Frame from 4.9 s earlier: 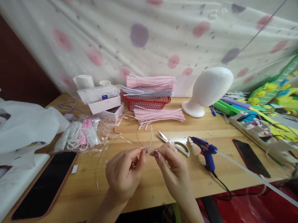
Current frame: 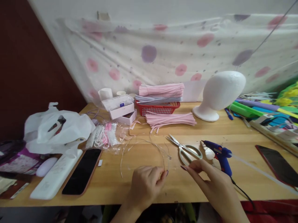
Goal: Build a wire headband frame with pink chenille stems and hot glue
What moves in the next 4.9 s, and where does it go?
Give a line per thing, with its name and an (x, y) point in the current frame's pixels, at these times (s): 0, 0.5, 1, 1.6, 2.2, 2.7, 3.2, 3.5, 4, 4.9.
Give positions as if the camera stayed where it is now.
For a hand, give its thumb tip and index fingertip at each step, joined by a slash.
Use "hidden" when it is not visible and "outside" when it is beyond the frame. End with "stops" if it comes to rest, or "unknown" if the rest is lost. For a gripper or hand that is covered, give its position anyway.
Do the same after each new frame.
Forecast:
thin wire headband frame: (145, 149) (146, 151) (145, 145) (145, 154) (144, 153) (143, 154) (144, 153) (143, 153) (140, 149) (166, 190)
left hand: (165, 170)/(163, 176) (164, 178)/(162, 184) unknown

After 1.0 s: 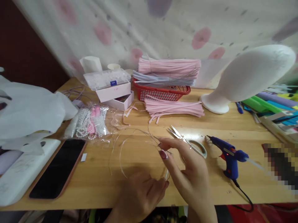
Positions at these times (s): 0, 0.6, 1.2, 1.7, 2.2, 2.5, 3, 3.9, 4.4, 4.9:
thin wire headband frame: (142, 147) (141, 150) (140, 152) (139, 153) (140, 152) (139, 153) (135, 147) outside (176, 200) (175, 182)
right hand: (162, 152)/(160, 143) (150, 143)/(145, 140) (147, 137)/(151, 145) (149, 131)/(149, 138) (146, 143)/(152, 148) (144, 142)/(154, 150) (184, 131)/(178, 132) outside outside (219, 210)/outside

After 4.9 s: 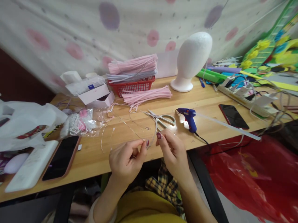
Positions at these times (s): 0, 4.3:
thin wire headband frame: (133, 129) (119, 130)
left hand: (144, 142)/(144, 143) (124, 139)/(125, 142)

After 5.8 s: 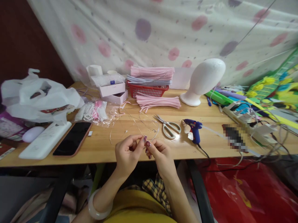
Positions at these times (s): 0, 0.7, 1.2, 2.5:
thin wire headband frame: (135, 126) (134, 124) (133, 125) (131, 119)
left hand: (144, 139)/(144, 141) (147, 135)/(146, 137) (146, 134)/(146, 136) (143, 120)/(143, 125)
right hand: (146, 142)/(148, 151) (151, 138)/(149, 147) (150, 138)/(148, 145) (190, 131)/(197, 133)

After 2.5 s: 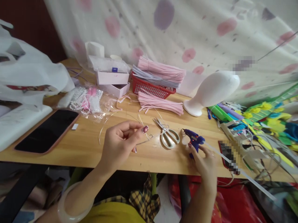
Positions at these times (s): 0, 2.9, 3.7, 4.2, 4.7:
thin wire headband frame: (132, 123) (147, 119) stops
blue hot glue gun: (194, 140) hidden (194, 166) (187, 167) (189, 166)
left hand: (146, 128)/(144, 133) (165, 131)/(163, 136) (164, 131)/(162, 135) stops

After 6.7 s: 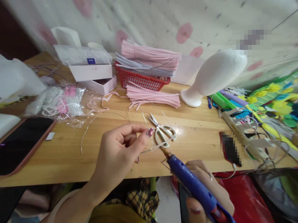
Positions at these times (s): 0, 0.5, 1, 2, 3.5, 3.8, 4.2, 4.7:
thin wire headband frame: (130, 123) (132, 126) (133, 125) (129, 126) (124, 125) (122, 124) (114, 123) (118, 123)
blue hot glue gun: hidden (207, 179) (192, 164) (170, 143) (165, 141) (167, 143) (191, 184) (198, 194)
left hand: (150, 131)/(148, 135) (157, 141)/(155, 147) (159, 155)/(158, 161) (148, 151)/(146, 157) (144, 146)/(142, 150) (142, 143)/(138, 147) (140, 135)/(137, 140) (148, 138)/(145, 143)

